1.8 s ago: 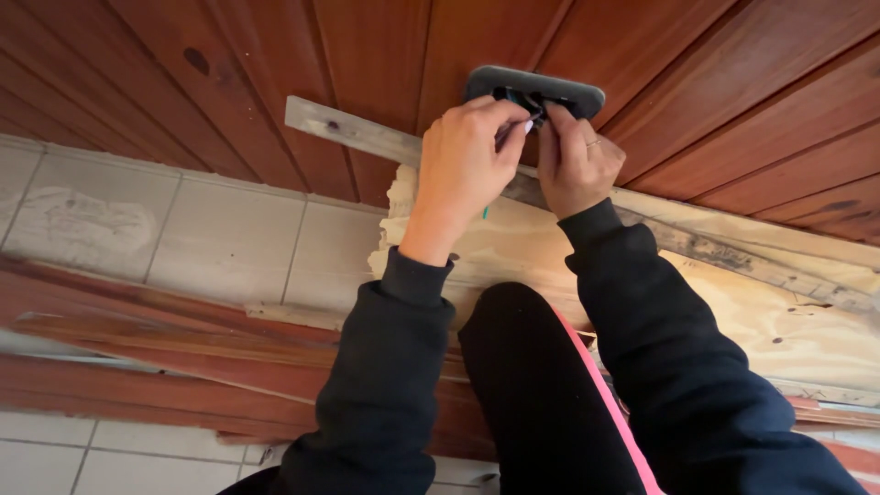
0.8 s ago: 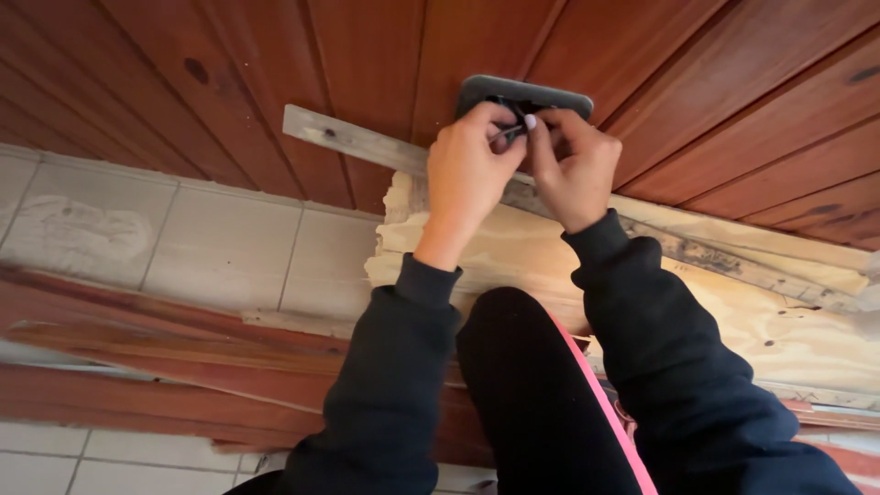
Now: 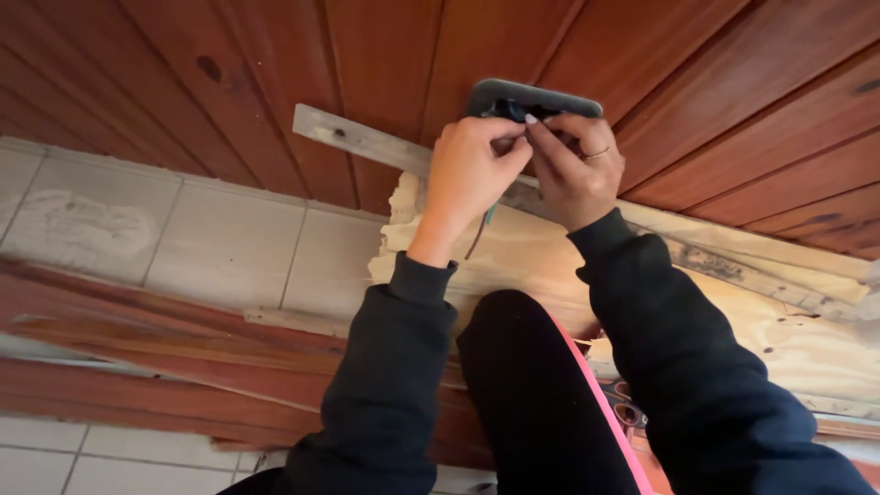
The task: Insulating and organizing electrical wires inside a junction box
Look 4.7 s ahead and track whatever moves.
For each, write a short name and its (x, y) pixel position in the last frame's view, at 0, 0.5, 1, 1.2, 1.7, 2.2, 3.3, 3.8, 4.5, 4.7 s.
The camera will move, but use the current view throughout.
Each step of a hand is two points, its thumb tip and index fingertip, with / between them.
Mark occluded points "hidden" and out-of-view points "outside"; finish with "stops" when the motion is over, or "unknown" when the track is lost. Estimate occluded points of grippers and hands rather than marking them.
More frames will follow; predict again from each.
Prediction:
brown wire: (481, 227) (506, 213) (518, 213) (546, 180) (567, 205) (548, 197) (529, 180) (602, 192) (578, 176) (570, 176)
green wire: (491, 212) (491, 212) (491, 212) (491, 212) (491, 212) (525, 195) (533, 172) (583, 178) (535, 161) (511, 180)
short blue wire: hidden hidden hidden hidden hidden hidden hidden hidden (703, 401) (732, 355)
left hand: (526, 147)/(529, 135) (527, 162)/(521, 151) (536, 207)/(529, 203) (554, 245)/(537, 246) (484, 191)/(468, 174) (542, 173)/(550, 169) (517, 184)/(546, 198) (585, 205)/(609, 215) (574, 198)/(592, 217) (578, 217)/(600, 238)
right hand: (532, 133)/(529, 124) (529, 134)/(531, 132) (541, 120)/(547, 119) (543, 122)/(548, 126) (542, 140)/(543, 135) (559, 239)/(567, 238) (743, 357)/(744, 356) (672, 433)/(675, 429) (731, 419)/(718, 423) (751, 403)/(746, 392)

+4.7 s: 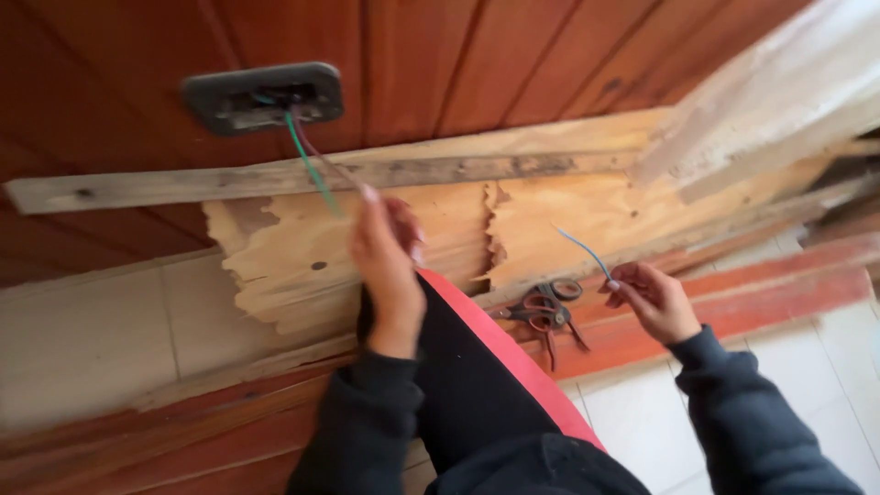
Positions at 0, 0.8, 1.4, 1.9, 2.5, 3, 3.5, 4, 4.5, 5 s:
brown wire: (330, 164) (216, 205) stops
short blue wire: (588, 252) (419, 251) (384, 241) (385, 245) (395, 256) (388, 260) (398, 226) (399, 226) (393, 226) (361, 232)
left hand: (371, 197)/(405, 209) (368, 231)/(368, 218) (366, 224)/(366, 209) (369, 219)/(368, 213) (378, 219)/(378, 213) (376, 219)/(373, 207) (381, 217)/(379, 212) (386, 213)/(387, 205) (368, 210)/(372, 198) (350, 238)/(358, 228)
right hand: (615, 287)/(609, 279) (454, 271)/(444, 251) (414, 265)/(400, 235) (407, 246)/(397, 230) (413, 245)/(403, 231) (406, 246)/(398, 229) (408, 244)/(398, 226) (415, 223)/(415, 207) (413, 208)/(406, 207) (413, 196)/(404, 193)

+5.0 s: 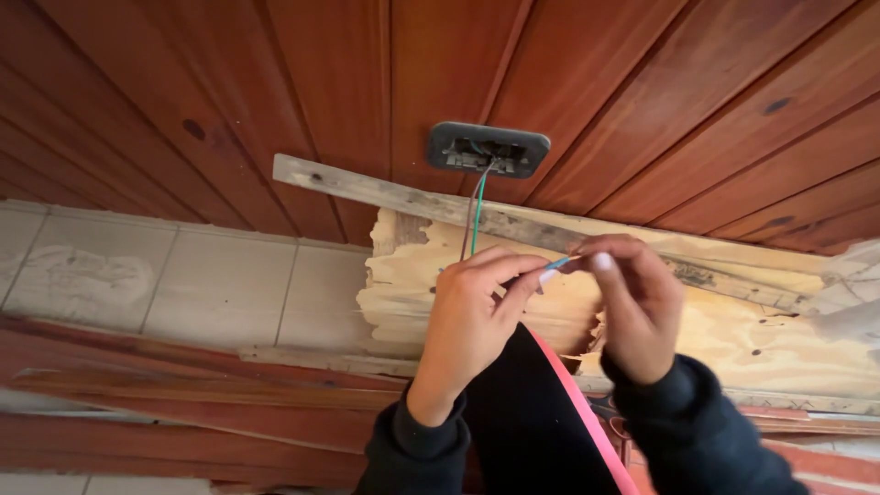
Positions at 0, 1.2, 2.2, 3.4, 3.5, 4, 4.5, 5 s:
brown wire: (467, 220) (467, 220) (467, 220) (467, 220) (467, 220) (467, 220) (495, 188) (459, 214)
green wire: (477, 213) (477, 213) (477, 213) (477, 213) (477, 213) (477, 213) (499, 213) (501, 223)
short blue wire: (545, 269) (502, 250) (513, 245) (501, 224) (493, 220) (531, 241) (527, 217) (524, 193)
left hand: (543, 271)/(554, 266) (517, 255)/(522, 244) (521, 241)/(527, 239) (490, 242)/(497, 227) (490, 232)/(488, 223) (490, 212)/(477, 195) (526, 222)/(528, 176) (547, 204)/(542, 177)
right hand: (595, 255)/(586, 249) (610, 231)/(606, 224) (559, 242)/(551, 243) (607, 201)/(604, 198) (590, 205)/(587, 200) (566, 213)/(561, 205) (527, 217)/(524, 211) (502, 190)/(508, 193)

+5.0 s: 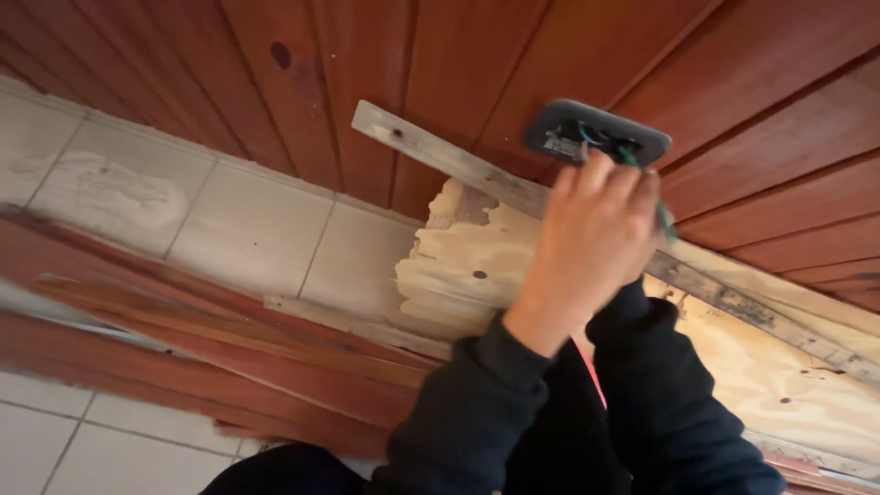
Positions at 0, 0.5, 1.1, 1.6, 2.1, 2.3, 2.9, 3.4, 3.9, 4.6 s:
brown wire: (615, 187) (585, 210) stops
green wire: (657, 206) (587, 197) stops
short blue wire: (613, 187) (616, 161) (609, 159) (600, 156) (604, 156) (605, 156) (598, 155) stops
left hand: (650, 203)/(653, 174) (581, 169)/(582, 153) (587, 154)/(590, 141) (587, 164)/(590, 144) (599, 172)/(595, 144) (604, 172)/(606, 142) (584, 162)/(597, 154) (586, 161)/(593, 152) (575, 163)/(580, 162) (575, 159)/(587, 146)
right hand: (591, 180)/(596, 184) (618, 170)/(630, 154) (615, 169)/(617, 156) (604, 167)/(613, 170) (612, 160)/(616, 163) (606, 162)/(615, 167) (607, 165)/(614, 168) (609, 166)/(617, 166) (609, 174)/(610, 168) (615, 167)/(600, 174)

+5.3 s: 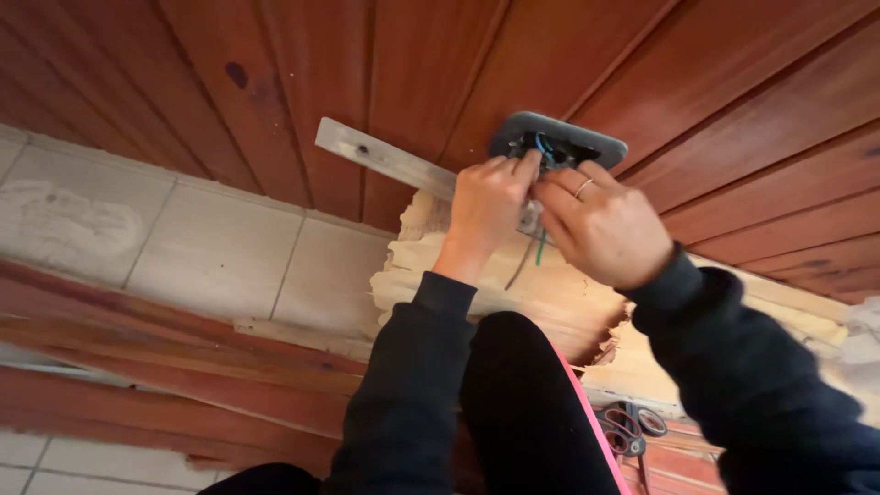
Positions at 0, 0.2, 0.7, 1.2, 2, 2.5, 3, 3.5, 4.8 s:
brown wire: (531, 245) (541, 241) (562, 234) (579, 228) stops
green wire: (542, 239) (549, 236) (565, 228) (577, 222) stops
short blue wire: (547, 162) (569, 198) (573, 216) (594, 196) (588, 186) (588, 186) (600, 188) (598, 191) (613, 153)
left hand: (531, 167)/(536, 159) (527, 162)/(531, 162) (535, 162)/(539, 159) (535, 166)/(541, 164) (534, 166)/(536, 166) (531, 152)/(538, 162) (540, 164)/(548, 163) (550, 173)/(551, 164) (552, 151)/(546, 151)
right hand: (541, 203)/(542, 198) (577, 195)/(583, 199) (570, 185)/(562, 160) (556, 165)/(549, 158) (558, 164)/(556, 158) (561, 164)/(554, 153) (572, 165)/(558, 155) (575, 165)/(561, 154) (566, 153)/(570, 154)

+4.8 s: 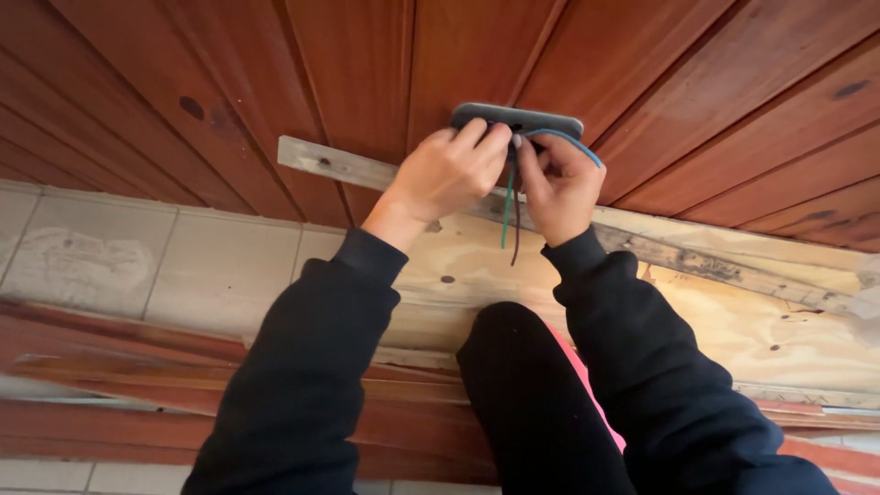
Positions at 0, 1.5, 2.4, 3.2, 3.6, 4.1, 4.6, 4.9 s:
short blue wire: (565, 136) (571, 140) (574, 142) (559, 135) (550, 132) (536, 135) (518, 164) (516, 196)
left hand: (498, 142)/(497, 143) (501, 139)/(492, 140) (486, 138)/(504, 128) (488, 137)/(495, 136) (492, 135)/(492, 130) (499, 136)/(495, 132) (503, 136)/(497, 138) (483, 163)/(495, 143)
right hand: (520, 141)/(525, 142) (521, 138)/(523, 144) (520, 139)/(521, 142) (517, 134)/(520, 140) (515, 136)/(514, 142) (501, 153)/(512, 142) (506, 149)/(510, 144) (512, 147)/(518, 139)

